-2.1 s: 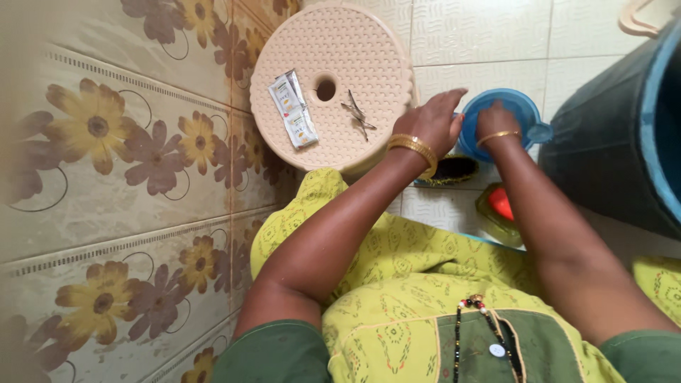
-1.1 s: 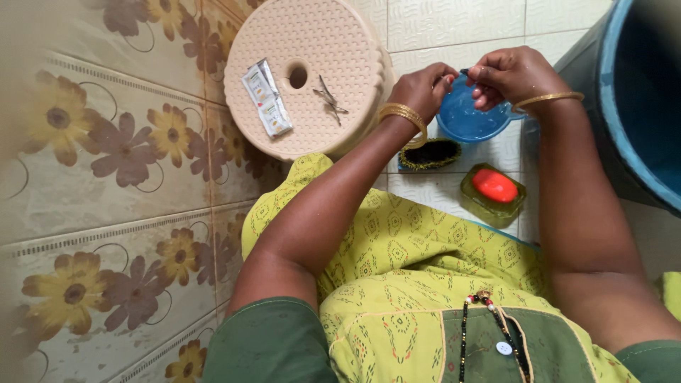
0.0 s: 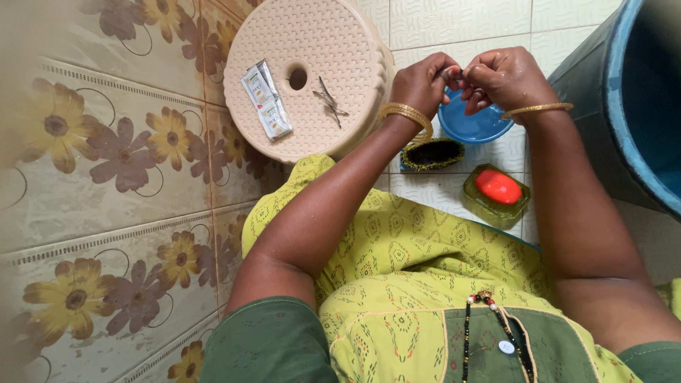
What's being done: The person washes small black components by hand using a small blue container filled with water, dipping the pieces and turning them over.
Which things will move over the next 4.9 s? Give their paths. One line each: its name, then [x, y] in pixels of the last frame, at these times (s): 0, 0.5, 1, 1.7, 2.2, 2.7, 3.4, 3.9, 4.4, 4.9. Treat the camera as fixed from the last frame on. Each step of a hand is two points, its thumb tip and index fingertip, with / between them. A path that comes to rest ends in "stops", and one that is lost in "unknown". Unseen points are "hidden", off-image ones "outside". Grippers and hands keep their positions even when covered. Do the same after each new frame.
black snap hair clips: [462, 77] hidden hidden hidden hidden [465, 75] [460, 74] [465, 61] [459, 67] [464, 75]
left hand: [455, 68]/[459, 70] [455, 68]/[457, 71] [454, 63]/[456, 69] [445, 82]/[449, 67] [446, 82]/[453, 70] [453, 72]/[449, 68] [453, 70]/[448, 64] [450, 70]/[448, 84] [444, 57]/[450, 71] [451, 60]/[448, 75]
right hand: [470, 68]/[462, 82] [467, 73]/[461, 87] [455, 66]/[460, 87] [462, 113]/[477, 113] [472, 64]/[468, 79] [472, 83]/[453, 47] [470, 78]/[459, 63] [465, 75]/[468, 57] [478, 62]/[462, 59] [469, 72]/[460, 75]

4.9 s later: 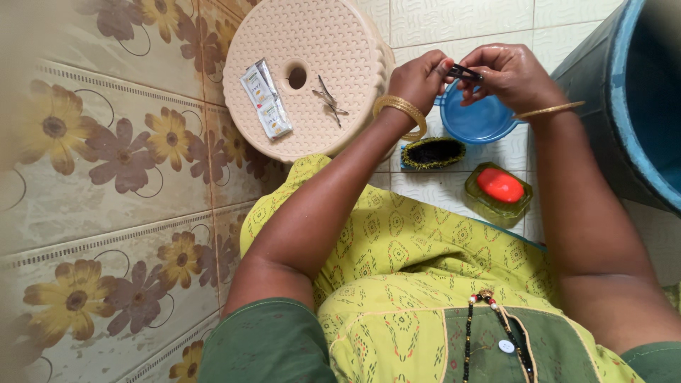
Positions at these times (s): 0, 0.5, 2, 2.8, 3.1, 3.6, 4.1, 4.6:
black snap hair clips: [465, 73] [461, 70] [464, 70] [461, 68] [464, 69] [464, 72] [473, 92] [479, 107]
left hand: [452, 58]/[449, 74] [443, 59]/[446, 79] [446, 60]/[447, 81] [442, 60]/[445, 79] [444, 58]/[445, 78] [448, 67]/[451, 82] [451, 95]/[442, 79] [448, 98]/[445, 87]
right hand: [470, 70]/[461, 73] [475, 73]/[459, 68] [466, 77]/[456, 74] [470, 72]/[455, 67] [487, 71]/[459, 64] [473, 72]/[462, 67] [489, 93]/[485, 95] [483, 96]/[476, 93]

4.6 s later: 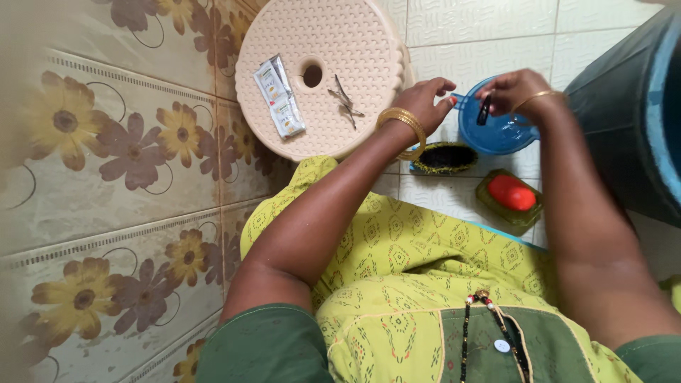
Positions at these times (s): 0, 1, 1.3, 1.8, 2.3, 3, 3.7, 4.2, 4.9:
black snap hair clips: [484, 110] [483, 83] [479, 86] [471, 79] [473, 82] [470, 78] [467, 80] [469, 79] [472, 74]
left hand: [454, 99]/[451, 89] [479, 94]/[478, 103] [480, 96]/[474, 108] [468, 89]/[466, 103] [472, 94]/[465, 108] [466, 93]/[460, 104] [463, 95]/[450, 99] [463, 95]/[451, 98] [475, 88]/[453, 99]
right hand: [488, 99]/[481, 95] [484, 64]/[489, 65] [514, 61]/[507, 62] [485, 63]/[473, 58] [486, 63]/[479, 65] [493, 60]/[473, 66] [479, 62]/[471, 68] [485, 62]/[472, 71] [489, 55]/[481, 67]

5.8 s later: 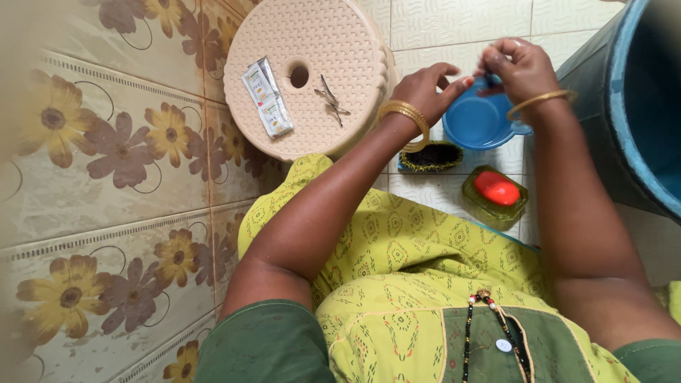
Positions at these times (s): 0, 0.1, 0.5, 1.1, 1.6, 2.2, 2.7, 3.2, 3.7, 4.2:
black snap hair clips: [483, 74] [484, 75] [487, 75] [490, 76] hidden hidden [508, 97] [506, 97] [512, 95] [513, 101]
left hand: [468, 82]/[455, 75] [461, 85]/[448, 68] [454, 91]/[451, 73] [451, 93]/[456, 85] [433, 140]/[437, 126] [454, 115]/[444, 82] [488, 90]/[500, 72] [486, 100]/[499, 93] [490, 102]/[497, 96] [489, 96]/[497, 103]
right hand: [485, 48]/[481, 59] [488, 78]/[492, 96] [475, 124]/[477, 119] [500, 89]/[480, 81] [438, 129]/[439, 120] [454, 93]/[445, 98] [516, 100]/[529, 64] [529, 89]/[516, 90] [534, 89]/[526, 96] [536, 91]/[530, 98]

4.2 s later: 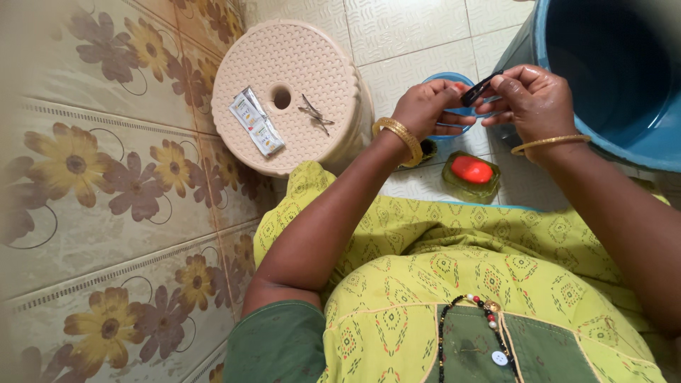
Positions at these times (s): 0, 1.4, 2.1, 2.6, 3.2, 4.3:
black snap hair clips: [480, 88] [472, 95] [477, 104] [479, 105] [483, 102] [476, 95]
left hand: [456, 87]/[466, 93] [460, 104]/[464, 98] [479, 117]/[470, 102] [481, 120]/[472, 102] [479, 117]/[472, 105] [463, 98]/[466, 100]
right hand: [499, 76]/[495, 84] [492, 85]/[484, 85] [487, 89]/[482, 93] [489, 89]/[482, 95] [501, 87]/[486, 98] [497, 85]/[483, 89]

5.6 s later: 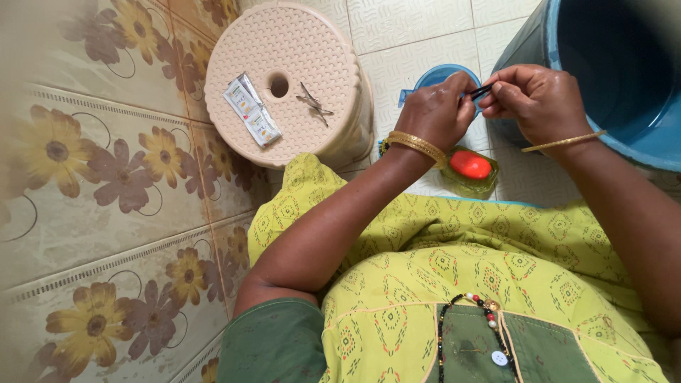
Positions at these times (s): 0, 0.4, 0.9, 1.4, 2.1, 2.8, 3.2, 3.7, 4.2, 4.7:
black snap hair clips: [480, 91] [487, 92] [486, 89] [481, 96] [465, 112] [466, 99] [470, 101] [476, 104] [480, 100] [476, 94]
left hand: [470, 98]/[469, 89] [480, 102]/[470, 95] [481, 98]/[472, 93] [475, 100]/[467, 96] [452, 104]/[454, 112] [451, 91]/[454, 94] [455, 93]/[458, 93] [464, 95]/[462, 96] [474, 106]/[465, 101] [466, 92]/[464, 87]
right hand: [496, 84]/[486, 87] [500, 78]/[489, 90] [506, 77]/[491, 87] [490, 93]/[494, 88] [477, 119]/[476, 107] [487, 101]/[478, 101] [485, 98]/[478, 104] [486, 97]/[479, 105] [491, 91]/[484, 100] [492, 86]/[481, 93]

